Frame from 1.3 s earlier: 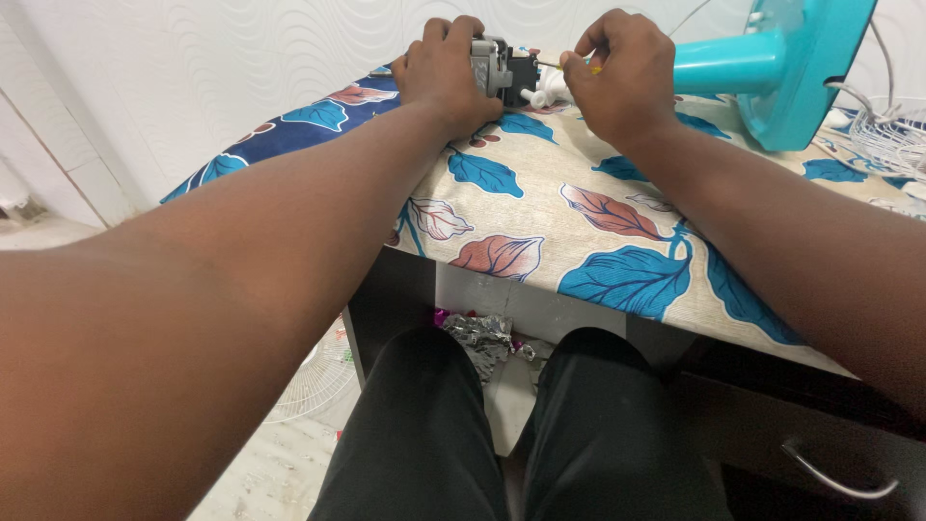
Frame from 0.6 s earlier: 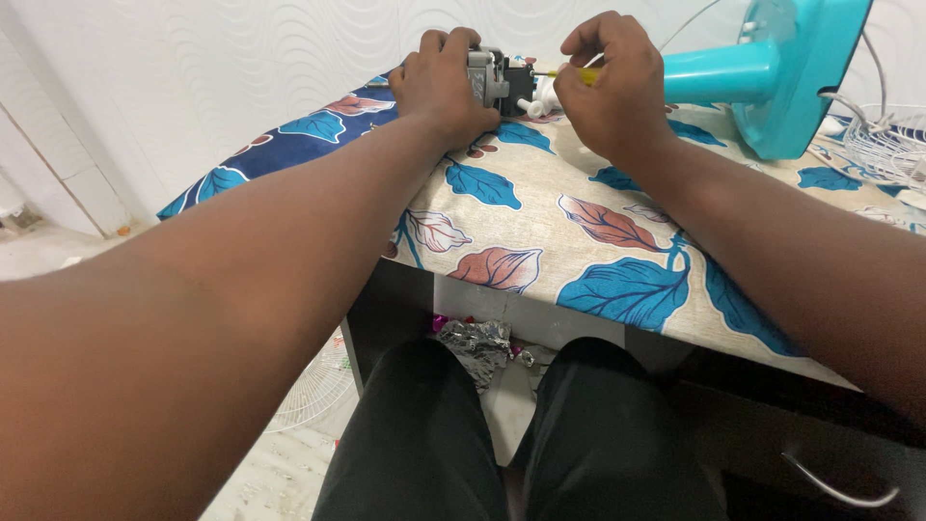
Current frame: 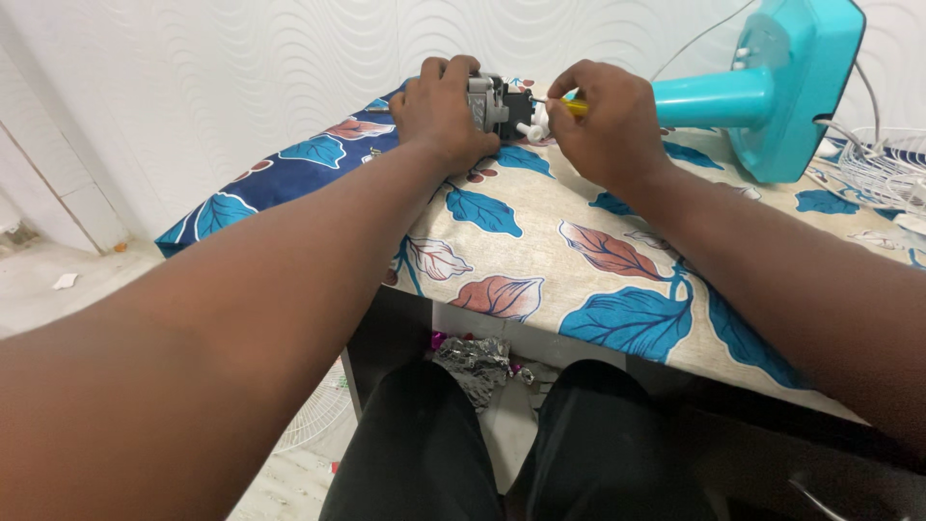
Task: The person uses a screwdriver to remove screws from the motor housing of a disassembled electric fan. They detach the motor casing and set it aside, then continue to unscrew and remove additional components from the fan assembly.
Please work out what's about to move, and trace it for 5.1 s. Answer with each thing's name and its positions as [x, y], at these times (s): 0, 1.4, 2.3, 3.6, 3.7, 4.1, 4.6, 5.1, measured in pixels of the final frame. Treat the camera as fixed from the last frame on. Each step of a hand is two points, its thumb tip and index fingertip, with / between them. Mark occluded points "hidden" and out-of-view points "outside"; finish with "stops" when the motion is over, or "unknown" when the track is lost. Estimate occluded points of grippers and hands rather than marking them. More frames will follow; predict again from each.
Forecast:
yellow-handled screwdriver: [574, 107] [584, 105] [586, 109] [541, 91] [551, 107] [549, 117] [564, 115] [572, 101]
left hand: [491, 147]/[474, 68] [489, 151]/[471, 70] [487, 152]/[470, 70] [506, 140]/[479, 71] [509, 142]/[481, 73] stops
right hand: [552, 104]/[559, 100] [557, 94]/[572, 57] [555, 96]/[573, 94] [533, 110]/[524, 104] [531, 120]/[527, 108] [519, 130]/[525, 128] [523, 132]/[545, 130] [537, 112]/[549, 113]

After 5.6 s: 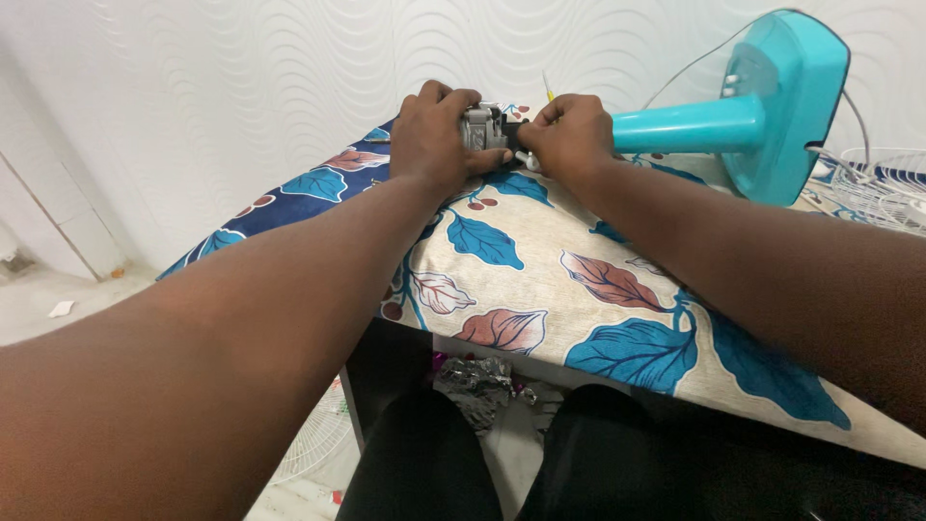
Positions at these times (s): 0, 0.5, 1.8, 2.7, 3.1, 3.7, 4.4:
yellow-handled screwdriver: [551, 98] [544, 111] [550, 135] [547, 135] stops
left hand: [505, 159]/[475, 100] [491, 163]/[467, 104] [485, 143]/[462, 94] [507, 150]/[471, 101] [507, 149]/[473, 100] [501, 141]/[463, 96] [501, 156]/[463, 98]
right hand: [527, 135]/[535, 135] [532, 144]/[538, 129] [539, 141]/[540, 148] [534, 136]/[545, 132] [509, 134]/[519, 159] [537, 152]/[548, 138] [544, 139]/[548, 129]

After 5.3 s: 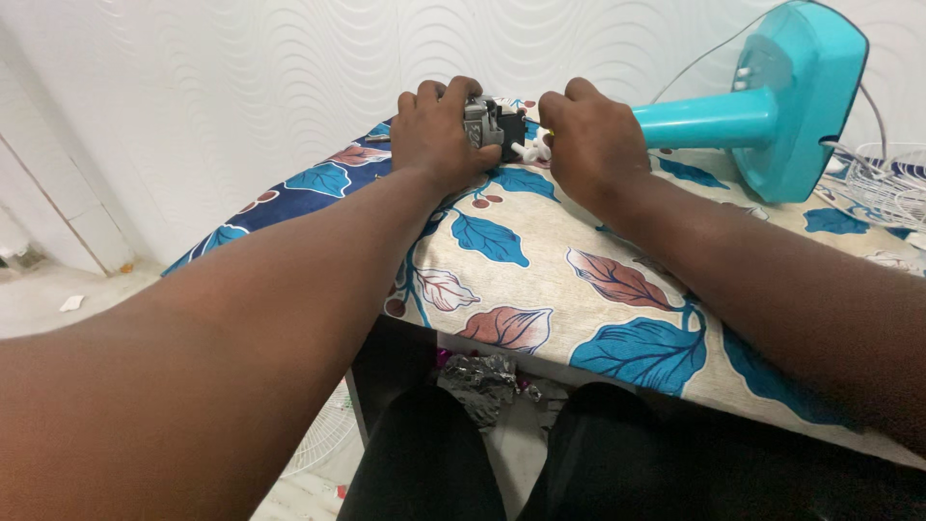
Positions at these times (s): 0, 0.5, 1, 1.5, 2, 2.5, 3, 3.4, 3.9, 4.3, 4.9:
right hand: [549, 136]/[549, 125] [552, 132]/[548, 131] [542, 136]/[541, 111] [545, 137]/[541, 112] [543, 127]/[551, 105] [553, 144]/[556, 128] [547, 122]/[554, 113] [539, 136]/[529, 100] [540, 124]/[542, 94] [540, 143]/[538, 95] [549, 142]/[527, 94]

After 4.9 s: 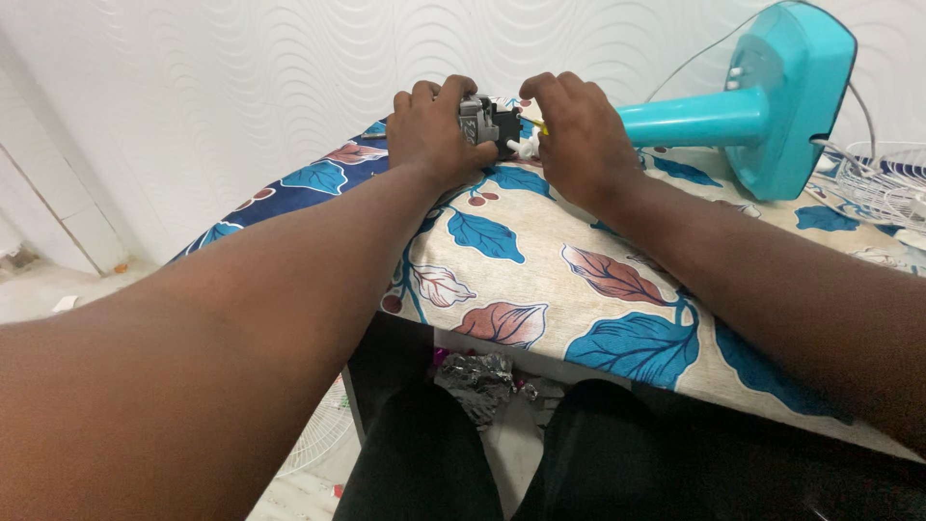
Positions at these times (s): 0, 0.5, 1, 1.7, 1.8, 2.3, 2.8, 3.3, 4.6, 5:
grey fan motor with black gearbox: [477, 120] [479, 122] [478, 121] [478, 122] [478, 122] [484, 126] [490, 125] [487, 127] [491, 131] [492, 134]
yellow-handled screwdriver: [543, 127] [544, 127] [534, 125] [535, 125] [544, 130] [565, 138] [566, 135] [579, 132] [546, 135] [540, 143]
left hand: [486, 155]/[469, 92] [486, 154]/[469, 91] [486, 156]/[469, 91] [485, 155]/[470, 93] [486, 154]/[469, 92] [484, 153]/[484, 95] [487, 151]/[480, 116] [475, 144]/[501, 105] [507, 140]/[503, 120] [510, 149]/[510, 126]
right hand: [547, 140]/[525, 93] [547, 143]/[533, 98] [537, 130]/[539, 98] [540, 135]/[544, 98] [538, 142]/[538, 97] [546, 147]/[556, 134] [558, 135]/[567, 134] [549, 130]/[567, 130] [534, 134]/[548, 129] [514, 151]/[557, 168]

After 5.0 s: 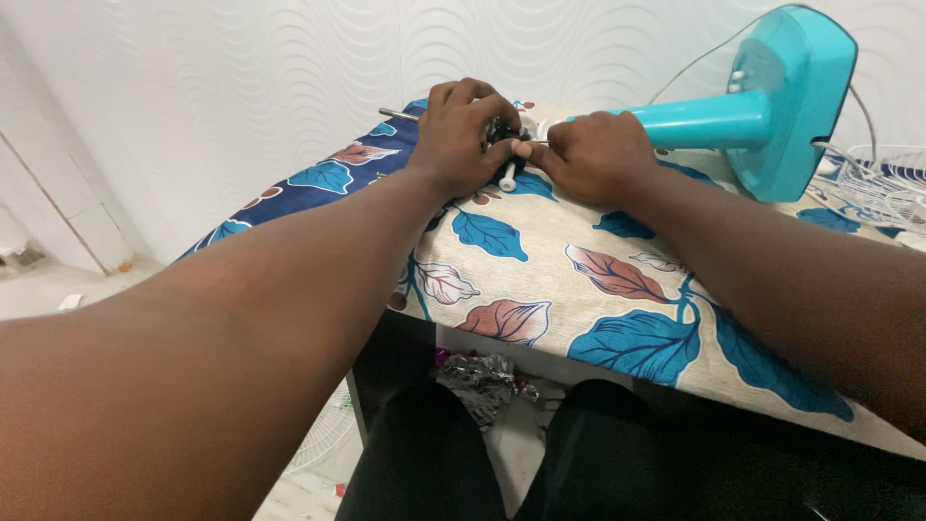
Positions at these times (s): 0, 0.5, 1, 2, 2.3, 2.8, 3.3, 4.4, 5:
yellow-handled screwdriver: [543, 143] [543, 139] [540, 139] [538, 137] [537, 139] [542, 136] [548, 140] [564, 161] [560, 164]
left hand: [512, 149]/[513, 126] [507, 141]/[506, 118] [509, 142]/[507, 119] [515, 145]/[510, 122] [512, 139]/[509, 118] [501, 141]/[508, 97] [512, 149]/[492, 86] stops
right hand: [516, 151]/[559, 168] [543, 141]/[552, 153] [536, 143]/[554, 153] [541, 153]/[539, 157] [539, 145]/[546, 155] [545, 141]/[554, 153] [548, 148]/[556, 144] [544, 139]/[537, 151] [540, 142]/[535, 152]

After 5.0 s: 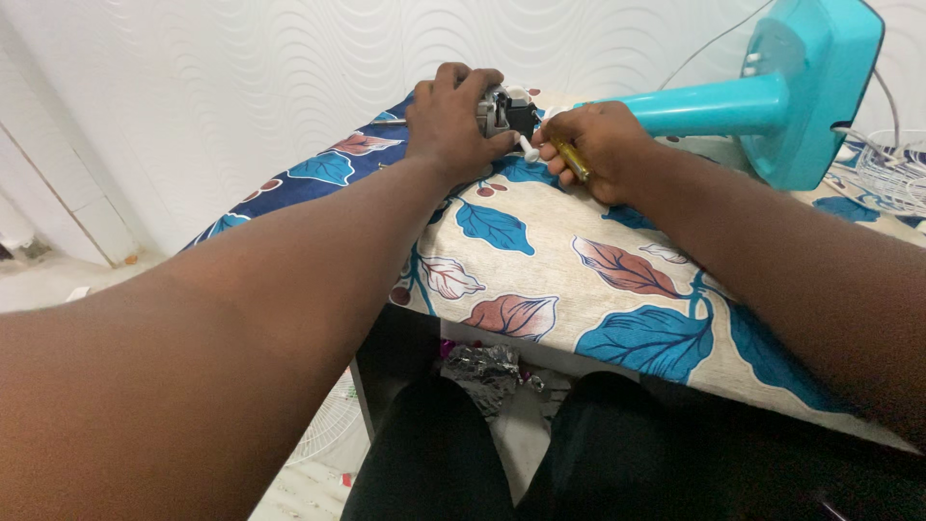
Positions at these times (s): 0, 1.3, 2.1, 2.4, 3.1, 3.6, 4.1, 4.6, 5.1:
yellow-handled screwdriver: [566, 152] [566, 147] [545, 126] [542, 123] [567, 157] [548, 125] [569, 130] [556, 131] [553, 121]
left hand: [510, 145]/[497, 78] [510, 140]/[495, 76] [508, 141]/[495, 76] [508, 140]/[495, 76] [508, 140]/[493, 75] [510, 139]/[497, 76] [503, 128]/[499, 77] [515, 124]/[497, 80] [515, 123]/[497, 81]
right hand: [545, 129]/[539, 140] [548, 121]/[540, 138] [550, 131]/[546, 138] [543, 137]/[550, 124] [547, 126]/[546, 132] [542, 143]/[558, 124] [554, 133]/[558, 122] [544, 139]/[552, 126] [543, 123]/[557, 117]

